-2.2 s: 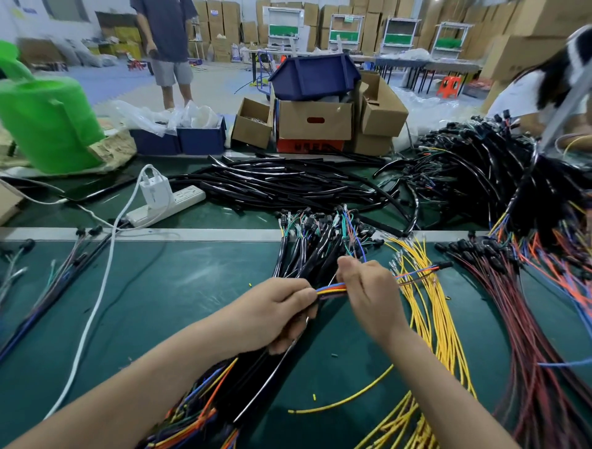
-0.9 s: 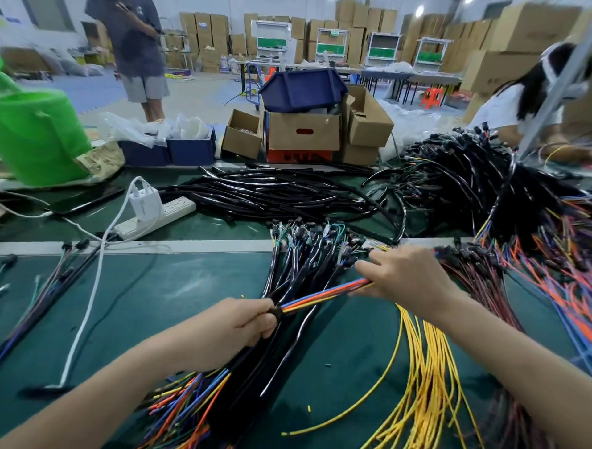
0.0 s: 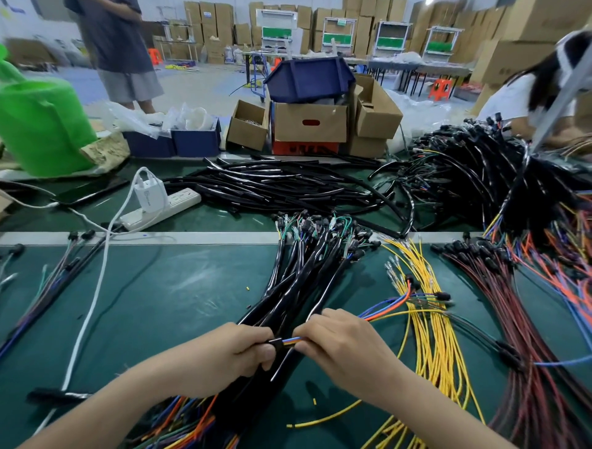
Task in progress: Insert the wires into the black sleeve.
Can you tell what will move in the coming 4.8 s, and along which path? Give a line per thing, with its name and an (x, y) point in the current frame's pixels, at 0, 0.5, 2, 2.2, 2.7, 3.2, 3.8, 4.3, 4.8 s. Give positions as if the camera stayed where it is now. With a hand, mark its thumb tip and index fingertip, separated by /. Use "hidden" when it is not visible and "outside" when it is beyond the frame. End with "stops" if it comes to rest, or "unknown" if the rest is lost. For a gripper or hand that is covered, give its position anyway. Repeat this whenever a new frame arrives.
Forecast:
black sleeve: (166, 375) (162, 377) (172, 359) (178, 353) (190, 356) (191, 349) (211, 348) (215, 351) (222, 337)
multicolored wire bundle: (338, 328) (330, 332) (321, 322) (320, 319) (318, 320) (310, 318) (326, 324) (331, 330) (282, 329)
left hand: (276, 341)/(265, 360) (271, 347)/(262, 370) (302, 321)/(295, 339) (297, 319)/(288, 339) (308, 320)/(300, 337) (282, 330)/(266, 335) (304, 328)/(284, 337) (310, 338)/(294, 345) (323, 331)/(323, 322)
right hand: (295, 341)/(299, 342) (307, 339)/(305, 338) (322, 318)/(344, 331) (325, 320)/(336, 326) (315, 325)/(318, 325) (347, 339)/(369, 331) (344, 335)/(362, 327) (341, 325)/(367, 323) (337, 333)/(381, 345)

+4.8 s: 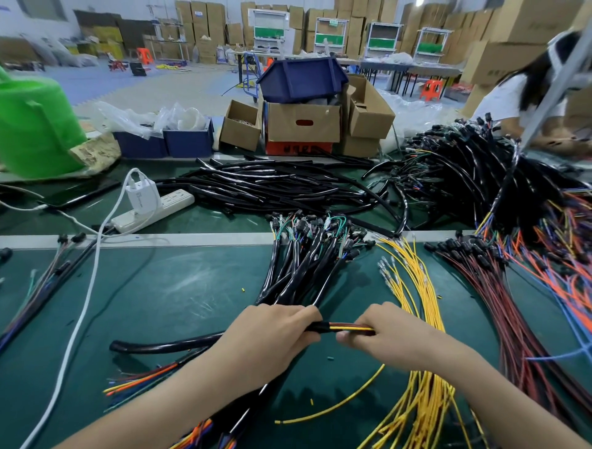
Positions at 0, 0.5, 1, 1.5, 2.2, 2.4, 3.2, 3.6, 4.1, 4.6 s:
black sleeve: (217, 339) (210, 348) (199, 354) (205, 351) (198, 353) (201, 354) (197, 362) (230, 358) (238, 365) (299, 334)
multicolored wire bundle: (278, 330) (258, 336) (232, 347) (224, 349) (208, 351) (208, 353) (202, 363) (230, 358) (238, 365) (299, 334)
left hand: (319, 331)/(319, 322) (321, 333)/(316, 328) (301, 337)/(274, 342) (313, 335)/(289, 337) (302, 330)/(281, 337) (307, 333)/(286, 341) (294, 356)/(284, 349) (311, 346)/(295, 345) (317, 338)/(294, 364) (228, 340)/(218, 356)
right hand: (333, 333)/(377, 343) (316, 337)/(339, 329) (346, 292)/(344, 334) (330, 315)/(339, 332) (359, 327)/(365, 326) (353, 333)/(363, 331) (350, 341)/(336, 314) (347, 334)/(349, 327) (340, 315)/(353, 316) (423, 285)/(435, 282)

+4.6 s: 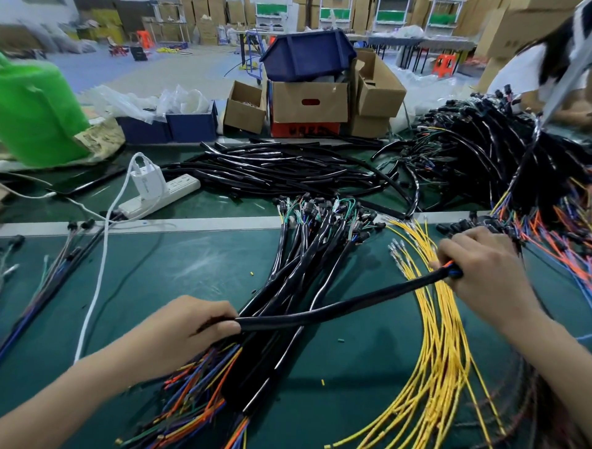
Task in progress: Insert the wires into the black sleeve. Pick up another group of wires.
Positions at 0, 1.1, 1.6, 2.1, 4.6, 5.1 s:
black sleeve: (310, 317) (318, 328) (306, 309) (296, 294) stops
multicolored wire bundle: (310, 317) (318, 328) (304, 312) (292, 298) stops
blue and green wire group: hidden hidden hidden hidden (283, 225) (344, 260)
right hand: (436, 267)/(449, 263) (336, 277)/(355, 284) unknown

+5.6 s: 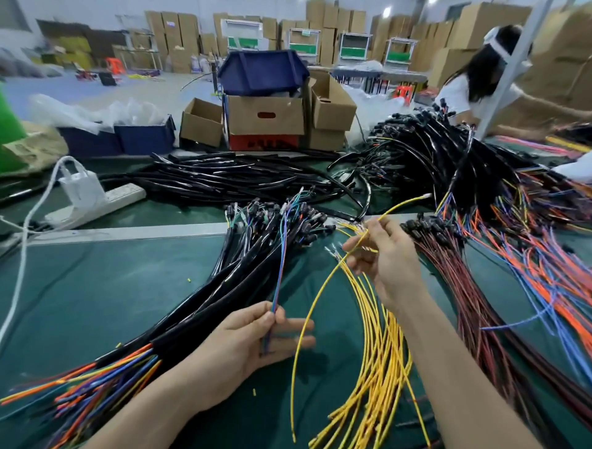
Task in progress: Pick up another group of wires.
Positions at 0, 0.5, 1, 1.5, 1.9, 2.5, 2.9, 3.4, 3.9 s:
blue and green wire group: (281, 264) (288, 259) (283, 256) (312, 249) (317, 247) (300, 254) (322, 242) (310, 249) (309, 249)
single yellow wire: (319, 292) (365, 237) (331, 241) (337, 228) (337, 227) (330, 233) stops
left hand: (278, 314)/(282, 325) (278, 320)/(299, 326) (282, 308)/(298, 308) (270, 311)/(281, 301) (272, 311)/(281, 306) (276, 318)/(281, 317) (262, 305)/(273, 304) (274, 313)/(275, 316) (268, 311)/(271, 318)
right hand: (370, 219)/(366, 228) (389, 227)/(372, 224) (284, 281)/(274, 287) (299, 265)/(289, 272) (306, 264)/(295, 267) (278, 299)/(280, 291) (295, 287)/(297, 276) (285, 294)/(287, 285) (277, 300)/(284, 286)

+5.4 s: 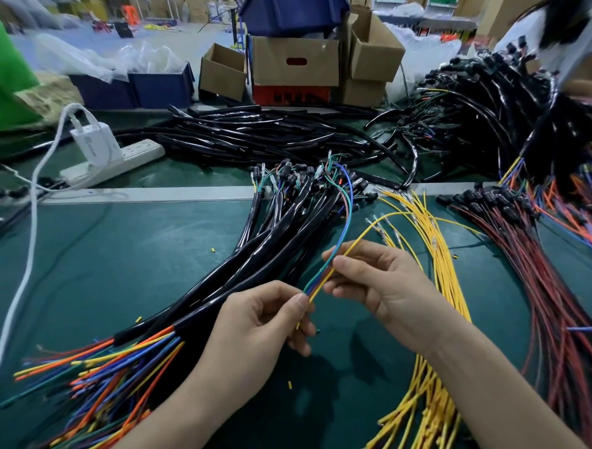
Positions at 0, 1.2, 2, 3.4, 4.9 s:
single yellow wire: (381, 218) (380, 222) (388, 206) (382, 225) (380, 228)
left hand: (308, 294)/(312, 313) (309, 294)/(313, 321) (305, 301)/(314, 318) (312, 310)/(321, 330) (310, 306)/(321, 331)
right hand: (337, 267)/(323, 261) (333, 272)/(324, 271) (344, 254)/(343, 255) (481, 224)/(489, 238) unknown

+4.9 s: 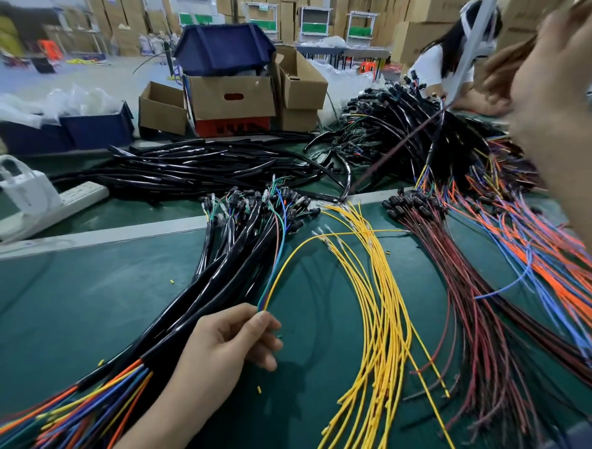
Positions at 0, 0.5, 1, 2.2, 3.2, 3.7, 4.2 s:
blue and green wire group: (280, 245) (285, 251) (279, 247) (300, 243) (287, 254) (299, 256) (297, 256)
single yellow wire: (316, 237) (313, 236) (303, 238) (325, 247) (324, 253) (325, 251) (329, 249)
red and black wire pair: hidden (338, 233) (348, 210) (327, 265) (338, 275) (346, 274) (331, 267)
left hand: (267, 313)/(280, 334) (272, 318)/(286, 327) (269, 312)/(283, 322) (236, 296)/(241, 293) (244, 297)/(247, 275) (255, 316)/(248, 339) (236, 308)/(249, 329)

